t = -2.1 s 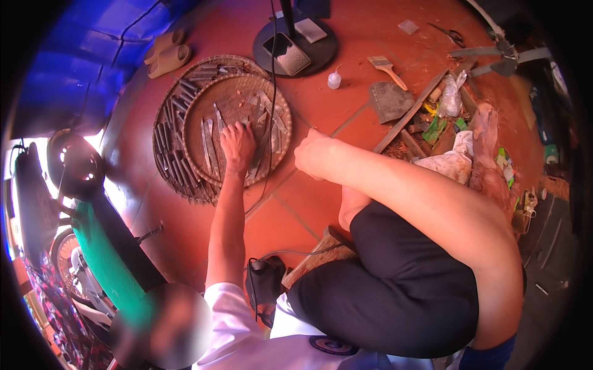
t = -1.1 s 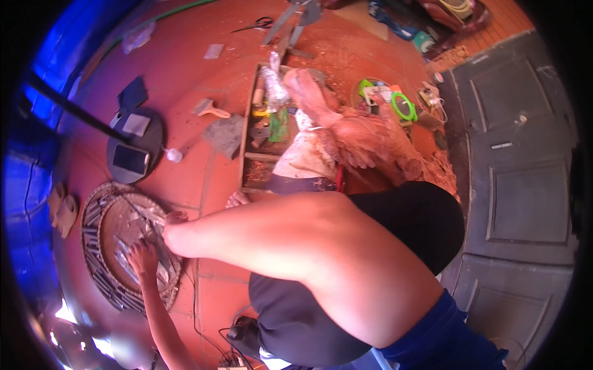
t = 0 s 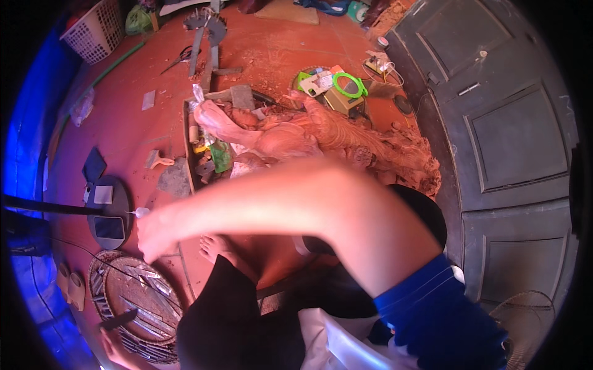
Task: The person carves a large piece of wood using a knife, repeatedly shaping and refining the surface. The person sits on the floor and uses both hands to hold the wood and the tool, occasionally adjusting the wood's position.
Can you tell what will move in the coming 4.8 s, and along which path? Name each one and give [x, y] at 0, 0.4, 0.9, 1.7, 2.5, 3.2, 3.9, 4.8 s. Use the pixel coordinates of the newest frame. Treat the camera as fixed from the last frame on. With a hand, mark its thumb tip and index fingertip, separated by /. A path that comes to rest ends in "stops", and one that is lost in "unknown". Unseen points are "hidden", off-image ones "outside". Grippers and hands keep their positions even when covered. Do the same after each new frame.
wide flat steel carving knife: [119, 320] [145, 180] [378, 78] [368, 103] [368, 100] [357, 93] [275, 90] [275, 96]
left hand: [106, 326]/[108, 322] [91, 188]/[107, 173] [273, 76]/[279, 124] [316, 127]/[317, 118] [326, 124]/[317, 117] [313, 117]/[307, 116] [275, 143]/[272, 131] [261, 134]/[264, 127]
right hand: [161, 252]/[153, 257] [174, 149]/[123, 121] [381, 73]/[356, 66] [336, 117]/[329, 113] [332, 114]/[331, 112] [326, 113]/[321, 103] [274, 130]/[272, 121] [267, 122]/[262, 116]

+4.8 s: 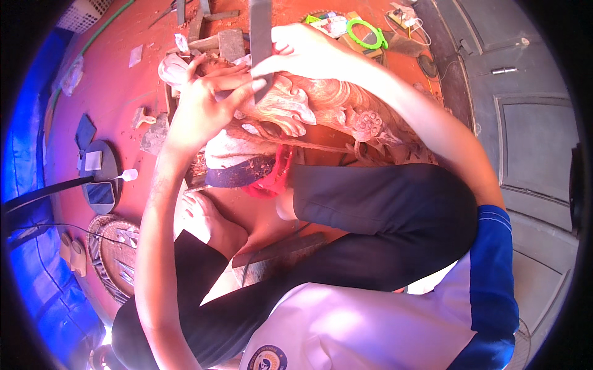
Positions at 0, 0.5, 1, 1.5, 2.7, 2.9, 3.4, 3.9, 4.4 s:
wide flat steel carving knife: [260, 39] [260, 33] [268, 16] outside [186, 28] [182, 33] [175, 45] [167, 34] [165, 35]
left hand: [249, 86]/[255, 77] [255, 82]/[256, 71] [246, 82]/[248, 68] [140, 46]/[139, 56] [188, 71]/[178, 55] [181, 65]/[180, 53] [182, 66]/[182, 50] [166, 64]/[168, 60] [170, 65]/[176, 60]
right hand: [255, 71]/[252, 63] [254, 67]/[249, 58] [254, 57]/[247, 47] outside [181, 64]/[182, 60] [173, 59]/[174, 55] [178, 62]/[172, 57] [155, 55]/[154, 58] [154, 52]/[156, 55]

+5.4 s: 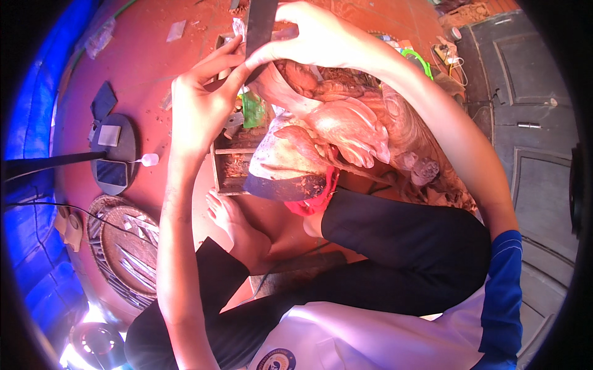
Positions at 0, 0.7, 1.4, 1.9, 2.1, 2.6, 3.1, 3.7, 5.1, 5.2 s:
wide flat steel carving knife: [260, 23] [231, 20] [235, 14] [220, 20] [236, 23] [238, 38] hidden hidden hidden hidden
left hand: [247, 65]/[248, 56] [262, 76]/[243, 48] [244, 60]/[238, 45] [235, 60]/[228, 47] [249, 49]/[241, 38] [251, 51]/[251, 41] [247, 55]/[246, 43] [257, 44]/[259, 39] stops
right hand: [249, 53]/[239, 44] [247, 64]/[244, 58] [242, 48]/[246, 37] [230, 47]/[242, 35] [240, 39]/[243, 30] [241, 41]/[239, 27] [242, 41]/[238, 29] [244, 45]/[240, 33] [245, 34]/[240, 24] [245, 32]/[240, 22]

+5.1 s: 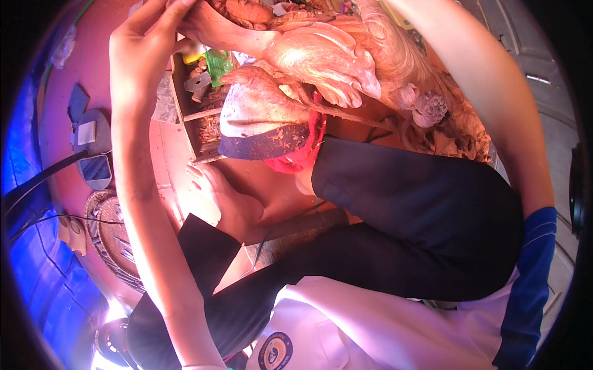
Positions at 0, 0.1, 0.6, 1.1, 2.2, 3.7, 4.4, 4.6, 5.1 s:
wide flat steel carving knife: hidden hidden hidden hidden hidden outside [174, 16] outside [175, 30]
left hand: outside outside outside outside outside [172, 29]/outside [237, 45]/[224, 19] [221, 32]/[208, 12] [210, 32]/[202, 18]
right hand: outside outside outside outside [161, 2]/outside [174, 9]/[174, 4] [215, 34]/[209, 29] [203, 25]/[193, 22] [177, 33]/[157, 38]

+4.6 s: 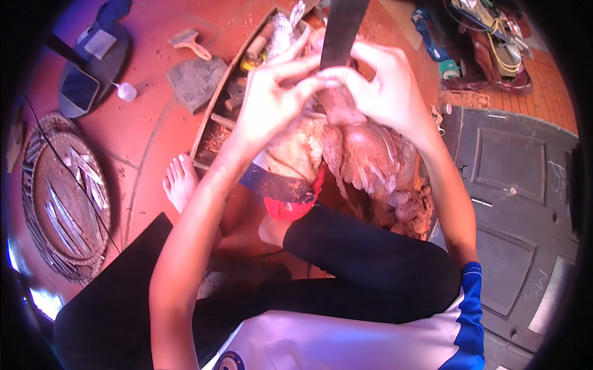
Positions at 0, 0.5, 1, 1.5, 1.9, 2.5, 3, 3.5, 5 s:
wide flat steel carving knife: [343, 28] [333, 61] hidden hidden hidden hidden [337, 42] [328, 42] [359, 15]
left hand: [326, 81]/[331, 59] [324, 75]/[325, 59] [329, 59]/[338, 49] [323, 56]/[331, 41] [320, 56]/[329, 42] [333, 56]/[330, 18] [345, 66]/[337, 31] [337, 56]/[332, 34] [343, 59]/[314, 33]
right hand: [337, 72]/[330, 61] [334, 65]/[311, 46] [336, 50]/[319, 36] [329, 44]/[316, 38] [322, 37]/[311, 33] [335, 41]/[319, 27] [335, 46]/[322, 34] [332, 41]/[315, 29] [347, 42]/[336, 31]

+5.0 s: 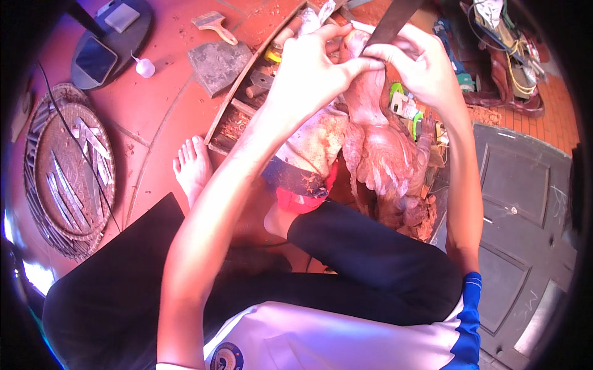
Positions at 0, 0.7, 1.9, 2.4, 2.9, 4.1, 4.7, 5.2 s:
wide flat steel carving knife: [393, 20] hidden hidden hidden hidden [427, 18] [360, 15] [411, 19]
left hand: [373, 61]/[346, 32] [374, 49]/[350, 32] [375, 36]/[343, 31] [384, 43]/[358, 35] [375, 21]/[348, 26] [291, 4]/[293, 17] [263, 55]/[271, 47] [238, 34]/[262, 29]
right hand: [378, 44]/[368, 32] [374, 31]/[366, 23] [377, 20]/[366, 9] [377, 24]/[368, 11] [383, 12]/[374, 6] [423, 13]/[419, 2] [348, 14]/[347, 14] [360, 5]/[349, 8]

